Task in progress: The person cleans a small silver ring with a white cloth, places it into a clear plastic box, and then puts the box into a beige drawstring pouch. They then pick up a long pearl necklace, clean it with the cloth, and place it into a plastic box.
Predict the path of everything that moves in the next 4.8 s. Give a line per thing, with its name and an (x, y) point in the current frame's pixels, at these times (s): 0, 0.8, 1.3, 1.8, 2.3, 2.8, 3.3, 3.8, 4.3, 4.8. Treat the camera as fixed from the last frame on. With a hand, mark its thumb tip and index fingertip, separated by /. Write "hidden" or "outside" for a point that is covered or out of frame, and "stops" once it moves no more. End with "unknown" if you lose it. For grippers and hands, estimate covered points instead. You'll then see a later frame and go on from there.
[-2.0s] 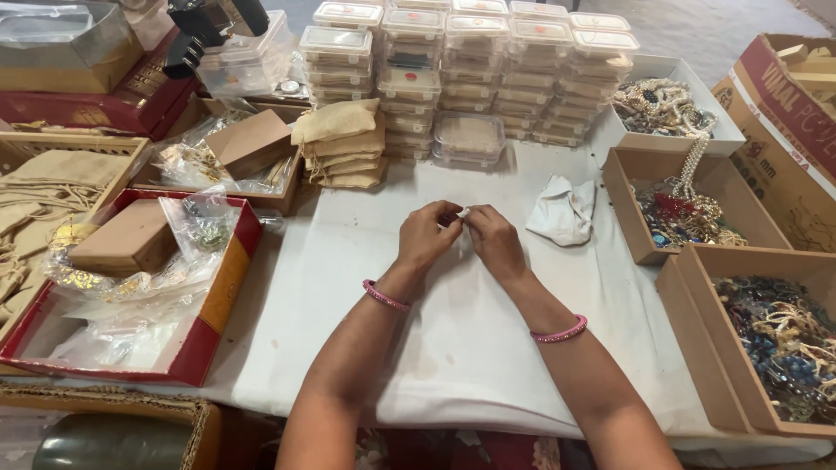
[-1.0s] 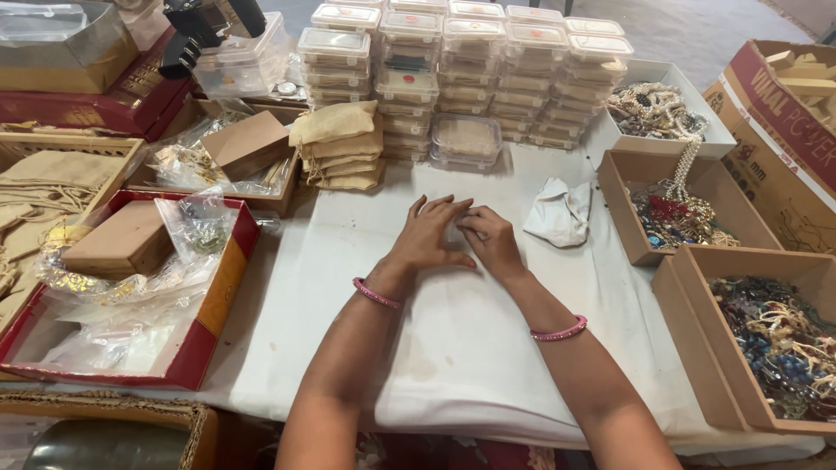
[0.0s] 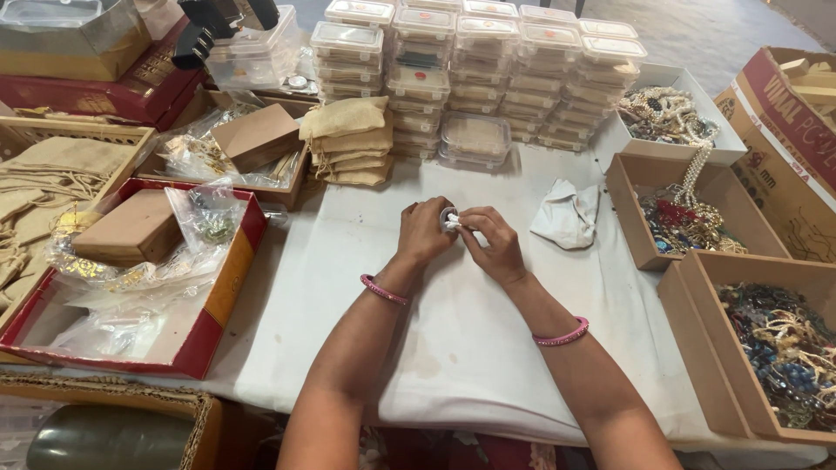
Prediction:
small silver ring in clear wrap: (451, 221) (444, 205) (439, 203) (463, 216) (454, 223) (444, 231) (436, 235) (448, 239) (445, 236) (438, 245)
bunch of beige pouches: (68, 158) (68, 158) (68, 158) (68, 158) (68, 158) (68, 158) (68, 158) (68, 159) (57, 70) (240, 148)
left hand: (458, 231)/(452, 213) (462, 223)/(469, 198) (459, 213)/(454, 192) (453, 197)/(451, 181) (428, 156)/(416, 150) (55, 205)/(37, 177) (42, 196)/(48, 193) (42, 157)/(51, 139) (64, 85)/(44, 99) (229, 155)/(234, 147)
right hand: (460, 227)/(462, 220) (467, 224)/(470, 206) (475, 220)/(483, 193) (457, 219)/(459, 208) (443, 238)/(434, 222) (453, 239)/(434, 218) (445, 242)/(429, 220) (459, 248)/(446, 229) (454, 242)/(440, 227) (448, 249)/(435, 238)

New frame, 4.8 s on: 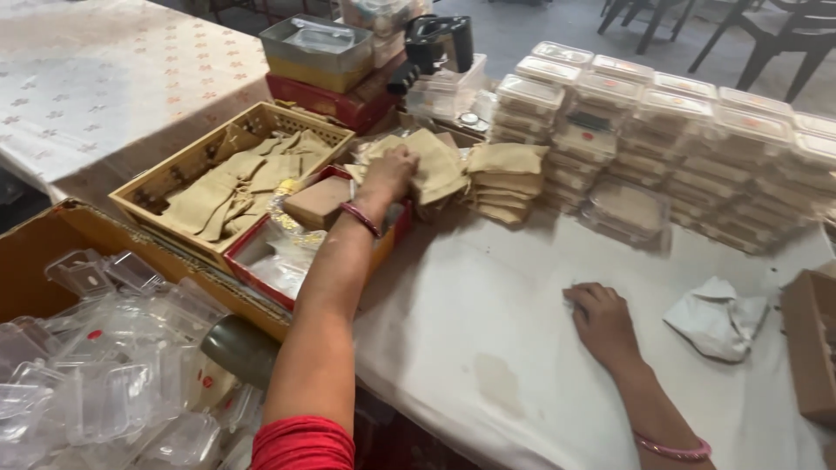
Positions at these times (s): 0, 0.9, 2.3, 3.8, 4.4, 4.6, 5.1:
beige drawstring pouch: hidden (475, 177) (555, 253) (583, 274) (576, 304) (588, 278) (566, 279)
beige drawstring pouch: hidden (414, 202) (439, 245) stops
bunch of beige pouches: (421, 163) (361, 160) stops
left hand: (408, 167)/(414, 161) (497, 197)/(487, 198) (556, 291)/(576, 276) (559, 293)/(558, 281) (574, 283)/(569, 268) (557, 269)/(561, 262) (546, 310)/(538, 280)
right hand: (578, 311)/(567, 295) (574, 305)/(565, 293) (569, 302)/(567, 286) (578, 298)/(583, 287) (590, 290)/(601, 261) (609, 277)/(614, 271) (579, 323)/(578, 297)

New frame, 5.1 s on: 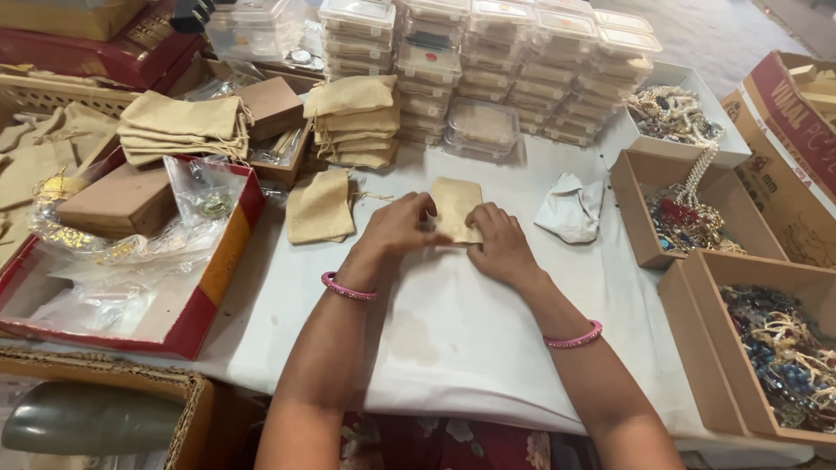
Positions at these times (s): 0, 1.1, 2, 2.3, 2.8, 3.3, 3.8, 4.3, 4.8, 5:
beige drawstring pouch: (457, 209) (462, 213) (463, 211) (460, 213) (460, 209) (464, 212) (478, 226) (471, 186) (462, 240) (462, 245)
left hand: (447, 245)/(432, 217) (447, 238)/(454, 232) (448, 231)/(453, 223) (444, 233)/(443, 227) (452, 234)/(450, 235) (452, 248)/(456, 241) (471, 236)/(473, 215) (455, 196)/(462, 181) (447, 240)/(457, 219) (445, 242)/(450, 228)
right hand: (478, 247)/(471, 223) (494, 238)/(493, 227) (476, 239)/(471, 229) (473, 237)/(474, 231) (477, 246)/(472, 236) (487, 244)/(472, 231) (492, 221)/(485, 212) (497, 204)/(486, 192) (475, 238)/(469, 234) (477, 238)/(478, 236)

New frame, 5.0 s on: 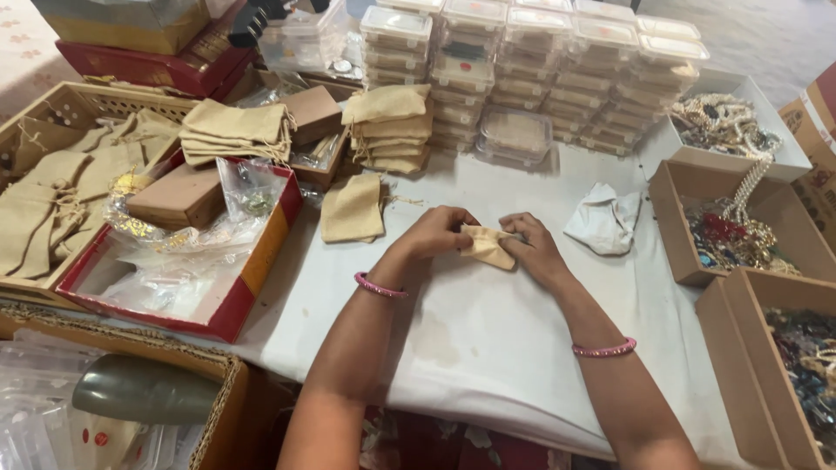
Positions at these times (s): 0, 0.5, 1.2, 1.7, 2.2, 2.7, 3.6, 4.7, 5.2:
beige drawstring pouch: (487, 247) (492, 237) (484, 230) (488, 225) (483, 230) (486, 235) (484, 246) (498, 232) (499, 229)
left hand: (470, 243)/(477, 230) (488, 230)/(484, 221) (477, 229)/(475, 220) (482, 239)/(479, 229) (474, 248)/(474, 239) (468, 252)/(474, 239) (474, 237)/(463, 217) (498, 215)/(494, 216) (495, 227)/(501, 211)
right hand: (503, 240)/(504, 239) (496, 234)/(493, 226) (494, 237)/(497, 225) (508, 244)/(492, 232) (494, 256)/(487, 248) (506, 257)/(494, 248) (500, 252)/(504, 238) (505, 234)/(503, 215) (509, 228)/(506, 217)

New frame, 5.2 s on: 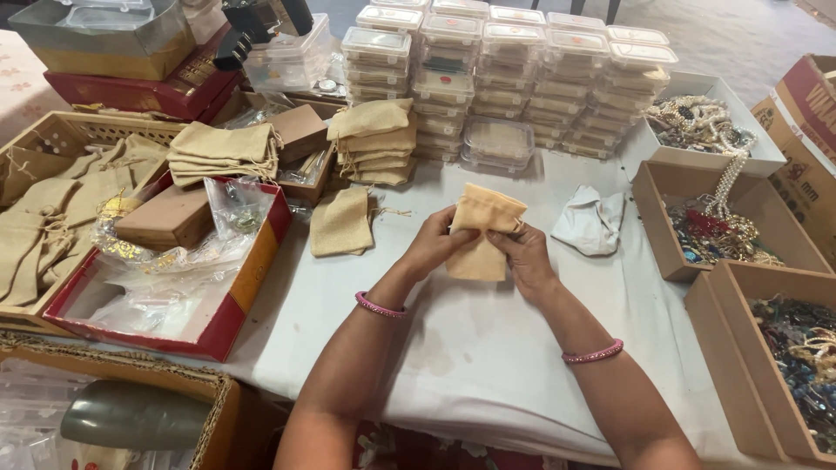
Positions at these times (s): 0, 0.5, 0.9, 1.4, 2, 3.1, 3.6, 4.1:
beige drawstring pouch: (481, 234) (469, 241) (467, 247) (469, 255) (469, 254) (457, 243) (625, 273) (613, 273)
left hand: (477, 232)/(482, 216) (460, 228)/(454, 216) (438, 220)/(438, 213) (454, 229)/(456, 228) (465, 228)/(467, 213) (449, 255)/(447, 248) (484, 284)/(500, 232) (485, 271)/(491, 252)
right hand: (490, 232)/(487, 222) (494, 231)/(496, 225) (499, 231)/(503, 219) (474, 228)/(478, 223) (492, 234)/(478, 214) (460, 266)/(452, 244) (644, 258)/(630, 252) (588, 280)/(613, 253)

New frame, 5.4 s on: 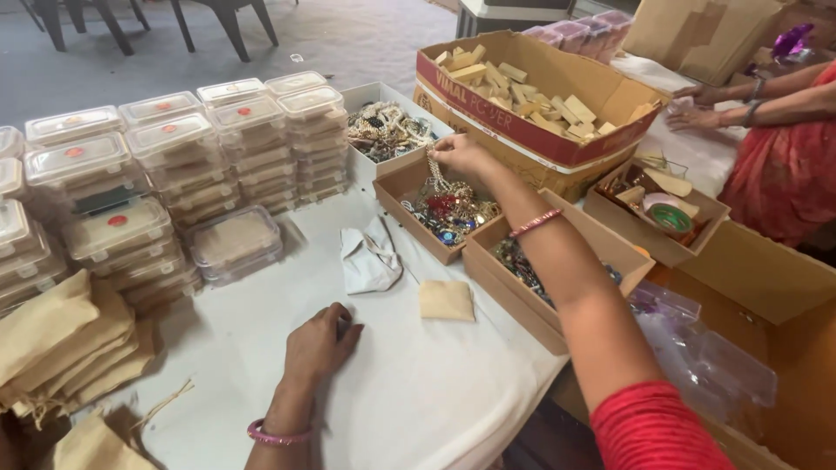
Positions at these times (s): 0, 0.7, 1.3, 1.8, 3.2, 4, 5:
beige drawstring pouch: (98, 446) (98, 446) (98, 446) (98, 446) (98, 446) (98, 446) outside
long pearl necklace: (438, 180) (456, 171) (469, 142) (381, 281) (315, 374) stops
white cloth: (370, 257) (370, 257) (370, 257) (370, 257) (359, 245) (397, 270) (278, 332)
left hand: (359, 328)/(346, 319) (370, 319)/(351, 312) (374, 321)/(355, 314) (352, 319)/(295, 278) outside outside outside
right hand: (426, 156)/(427, 156) (445, 130)/(453, 145) outside/(474, 9) (290, 153)/(272, 143) (355, 266)/(345, 250) (419, 295)/(411, 288) (318, 349)/(285, 346)

